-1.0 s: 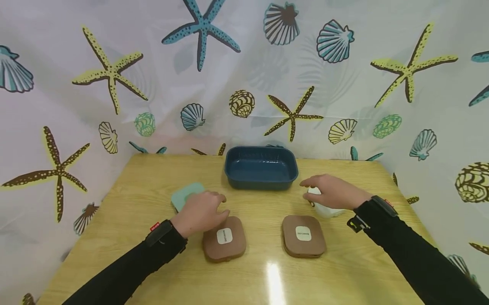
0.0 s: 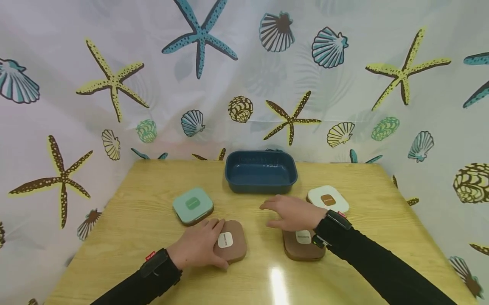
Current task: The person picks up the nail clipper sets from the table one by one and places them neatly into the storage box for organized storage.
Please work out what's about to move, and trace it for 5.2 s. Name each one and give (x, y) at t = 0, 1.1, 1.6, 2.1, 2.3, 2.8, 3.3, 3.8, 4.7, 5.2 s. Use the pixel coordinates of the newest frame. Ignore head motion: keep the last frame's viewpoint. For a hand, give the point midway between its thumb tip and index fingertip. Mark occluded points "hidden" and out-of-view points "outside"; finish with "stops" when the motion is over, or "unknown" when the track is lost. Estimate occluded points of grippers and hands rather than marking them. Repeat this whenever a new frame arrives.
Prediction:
brown square nail clipper case: (227, 241) (234, 233) (254, 191) (268, 164) (270, 161) (275, 166) (278, 170) (279, 174) (281, 172) (278, 171)
left hand: (229, 237) (235, 229) (255, 191) (268, 165) (270, 163) (275, 168) (280, 169) stops
right hand: (264, 213) (238, 229) (258, 190) (269, 165) (271, 161) (276, 167) (281, 170) (277, 170) (278, 173) (289, 170)

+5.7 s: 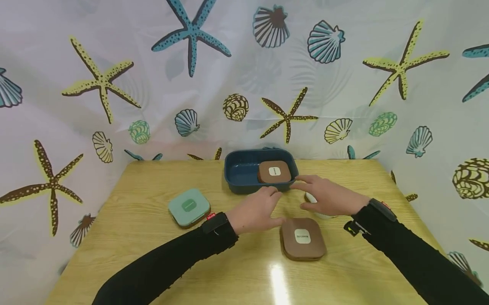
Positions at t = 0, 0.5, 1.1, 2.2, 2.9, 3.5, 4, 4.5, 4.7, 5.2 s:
brown square nail clipper case: (303, 237) (303, 237) (302, 238) (277, 189) (252, 163) (245, 168) (245, 171) (243, 172) (243, 173) (248, 173)
left hand: (283, 204) (291, 231) (293, 234) (271, 189) (251, 165) (244, 169) (245, 171) (246, 172) (244, 172) (252, 170)
right hand: (295, 195) (298, 222) (300, 235) (275, 189) (251, 165) (245, 170) (244, 172) (243, 171) (244, 172) (250, 170)

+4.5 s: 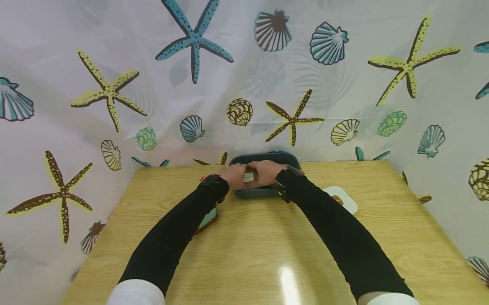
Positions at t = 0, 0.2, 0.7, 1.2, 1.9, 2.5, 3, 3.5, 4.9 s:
left hand: (252, 176) (250, 176) (258, 174) (259, 175) (257, 175) (251, 163) (236, 170) (235, 166) (247, 167)
right hand: (249, 175) (249, 176) (256, 174) (260, 172) (263, 173) (271, 164) (291, 158) (294, 164) (304, 171)

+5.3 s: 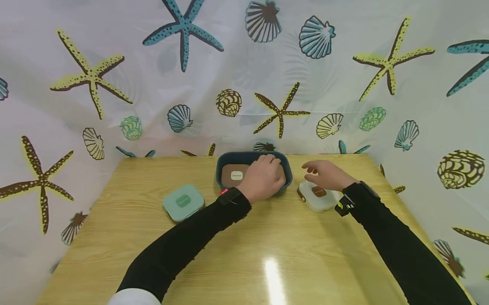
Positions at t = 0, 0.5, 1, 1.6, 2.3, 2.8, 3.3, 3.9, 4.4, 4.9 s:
white square nail clipper case: (319, 194) (332, 193) (329, 191) (325, 190) (325, 195) (319, 180) (286, 165) (271, 170) stops
left hand: (280, 168) (318, 190) (317, 194) (315, 195) (318, 201) (313, 185) (283, 170) (271, 173) stops
right hand: (302, 172) (317, 184) (319, 190) (317, 190) (318, 194) (314, 180) (282, 166) (270, 169) (270, 174) (271, 174)

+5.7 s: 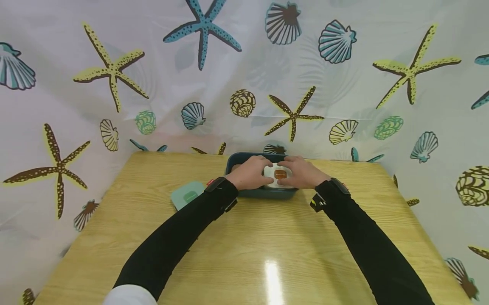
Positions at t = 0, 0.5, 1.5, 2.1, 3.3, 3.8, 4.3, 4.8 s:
mint green square nail clipper case: (189, 197) (189, 197) (194, 198) (192, 198) (192, 197) (191, 197) (193, 197) (205, 184)
left hand: (273, 172) (254, 176) (198, 191) (193, 197) (193, 200) (193, 199) (196, 199) (207, 186)
right hand: (277, 173) (259, 172) (211, 191) (199, 198) (196, 199) (195, 199) (197, 198) (208, 187)

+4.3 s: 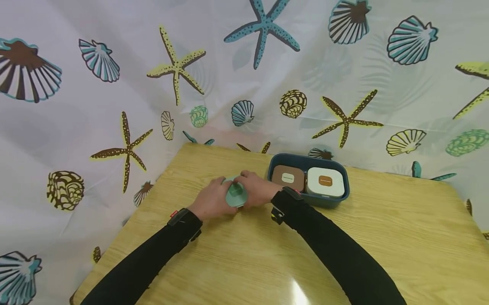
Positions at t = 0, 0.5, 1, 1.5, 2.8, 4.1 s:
mint green square nail clipper case: (235, 192) (249, 181) (277, 169) (290, 168) (290, 176) (289, 176)
left hand: (237, 194) (251, 183) (277, 172) (290, 171) (291, 177) (275, 168)
right hand: (239, 194) (252, 184) (277, 171) (290, 170) (292, 175) (343, 178)

